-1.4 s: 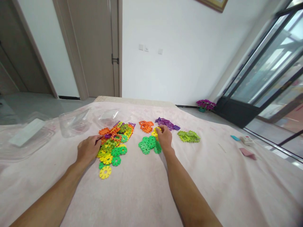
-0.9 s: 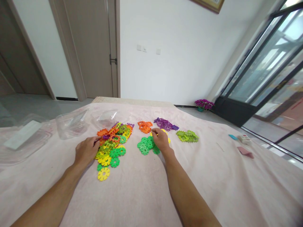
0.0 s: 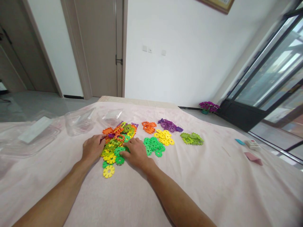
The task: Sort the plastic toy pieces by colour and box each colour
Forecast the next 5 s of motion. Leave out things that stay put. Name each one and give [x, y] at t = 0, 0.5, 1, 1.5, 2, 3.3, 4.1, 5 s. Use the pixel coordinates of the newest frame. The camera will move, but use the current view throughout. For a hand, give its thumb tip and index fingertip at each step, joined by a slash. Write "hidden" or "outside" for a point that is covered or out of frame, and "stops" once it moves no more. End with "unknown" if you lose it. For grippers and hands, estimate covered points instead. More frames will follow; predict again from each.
green flower disc: [120, 161] [120, 161] [120, 161] [120, 161] [120, 161] [120, 161] [120, 162] [141, 148]
small bunch of green flower discs: [120, 151] [124, 148] [145, 148] hidden hidden hidden hidden hidden
right hand: [120, 152]/[124, 147] [125, 149]/[126, 148] [145, 140]/[143, 139] [119, 153]/[121, 148] [120, 152]/[123, 149] [127, 141]/[125, 144] [123, 161]/[124, 157] [141, 144]/[139, 145]

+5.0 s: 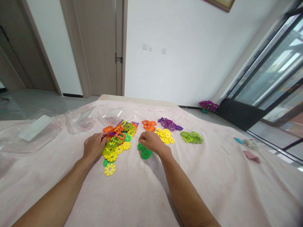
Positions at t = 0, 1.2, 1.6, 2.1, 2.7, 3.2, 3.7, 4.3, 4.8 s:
yellow flower disc: [119, 149] [148, 131] [157, 129] hidden hidden hidden hidden hidden hidden
lime green gear ring: hidden hidden hidden hidden [121, 143] [123, 143] [127, 139] [164, 123] [185, 134]
left hand: [105, 137]/[107, 135] [105, 137]/[107, 135] [105, 137]/[107, 135] [110, 137]/[109, 135] [116, 140]/[114, 135] [117, 140]/[114, 136] [116, 139]/[114, 137] stops
right hand: [142, 142]/[140, 144] [149, 132]/[150, 131] [157, 129]/[156, 126] [131, 143]/[128, 140] [128, 146]/[123, 142] [126, 148]/[127, 146] [131, 140]/[133, 141] [164, 124]/[166, 127] [185, 129]/[189, 133]

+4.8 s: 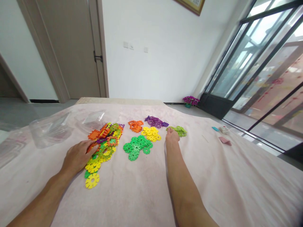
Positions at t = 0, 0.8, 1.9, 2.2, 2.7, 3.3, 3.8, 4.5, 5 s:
lime green gear ring: [107, 153] [107, 151] [151, 122] [167, 129] hidden hidden hidden hidden hidden
orange gear ring: hidden hidden [115, 143] [115, 143] [115, 143] [120, 136] [131, 129] hidden hidden
yellow flower disc: hidden hidden hidden hidden [106, 156] [106, 156] [106, 156] [106, 156] [122, 137]
right hand: [169, 125]/[173, 128] [114, 150]/[109, 148] [155, 121]/[153, 124] [173, 124]/[173, 124] [124, 139]/[125, 137] [123, 136]/[124, 138] [128, 133]/[127, 130] [103, 161]/[106, 152] [121, 140]/[121, 139]

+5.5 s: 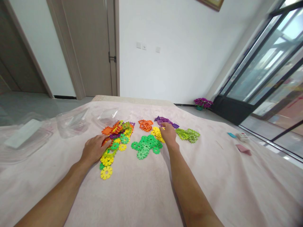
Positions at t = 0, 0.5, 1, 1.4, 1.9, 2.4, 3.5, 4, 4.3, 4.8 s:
yellow flower disc: [107, 160] [107, 160] [107, 158] [114, 155] [120, 152] [145, 141] hidden hidden hidden hidden
left hand: [110, 140]/[109, 138] [109, 140]/[108, 137] [107, 139]/[105, 137] [106, 139]/[105, 137] [106, 139]/[105, 137] [106, 140]/[105, 137] [115, 145]/[115, 136] [107, 143]/[111, 134] stops
right hand: [160, 128]/[160, 124] [115, 158]/[120, 157] [103, 163]/[111, 158] [110, 159]/[113, 153] [120, 152]/[117, 151] [145, 141]/[142, 140] [117, 154]/[122, 150] [120, 150]/[122, 150] [116, 155]/[120, 150] [121, 151]/[122, 148]

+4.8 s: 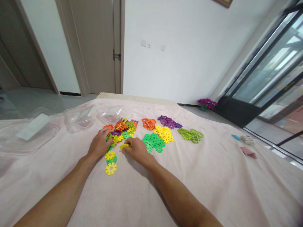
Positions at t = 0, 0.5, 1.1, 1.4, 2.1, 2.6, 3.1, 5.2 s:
yellow flower disc: [111, 168] [111, 168] [111, 168] [111, 168] [111, 172] [122, 156] [165, 128] hidden
yellow flower disc: [125, 147] [160, 130] hidden hidden hidden hidden hidden hidden
left hand: [111, 138]/[114, 132] [112, 138]/[114, 132] [111, 136]/[113, 132] [112, 137]/[114, 132] [112, 137]/[114, 132] [112, 137]/[114, 133] [112, 137]/[114, 133] [107, 130]/[109, 126]
right hand: [125, 148]/[126, 146] [163, 130]/[163, 129] [118, 158]/[117, 153] [112, 161]/[108, 155] [110, 169]/[108, 164] [121, 157]/[122, 153] [165, 129]/[165, 128] [117, 160]/[120, 159]

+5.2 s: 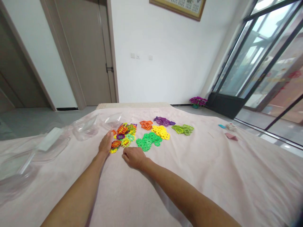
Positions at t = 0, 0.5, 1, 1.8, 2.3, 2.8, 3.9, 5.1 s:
purple toy piece: hidden hidden hidden [126, 132] [127, 133] hidden [155, 118] hidden
right hand: [123, 156]/[125, 155] [124, 156]/[126, 156] [131, 125]/[132, 127] [129, 129]/[127, 129] [128, 133]/[128, 132] unknown

